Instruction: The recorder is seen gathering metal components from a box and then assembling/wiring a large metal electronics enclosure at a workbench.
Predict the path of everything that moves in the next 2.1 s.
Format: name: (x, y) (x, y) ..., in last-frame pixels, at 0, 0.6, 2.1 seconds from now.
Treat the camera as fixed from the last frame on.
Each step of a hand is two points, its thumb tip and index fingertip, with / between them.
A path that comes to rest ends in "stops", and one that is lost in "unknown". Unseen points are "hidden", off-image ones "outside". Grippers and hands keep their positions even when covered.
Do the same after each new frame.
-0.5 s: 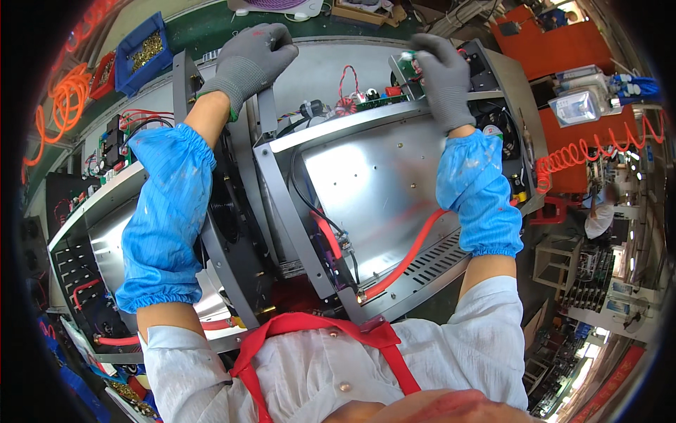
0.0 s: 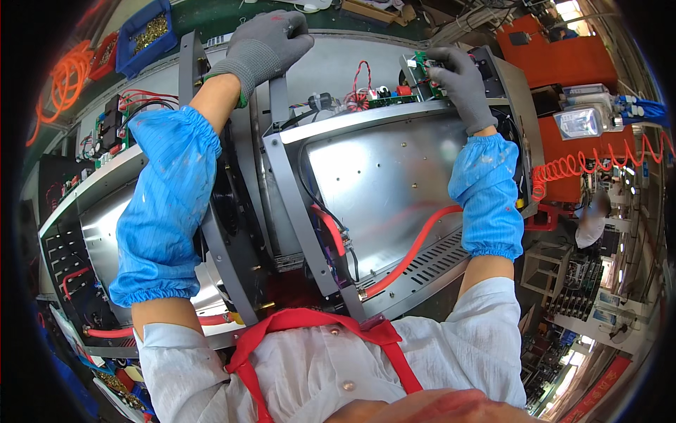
left hand: (306, 38)/(294, 36) (306, 40)/(297, 37) (315, 40)/(307, 38)
right hand: (437, 69)/(432, 57) (449, 75)/(445, 68) (467, 78)/(463, 60)

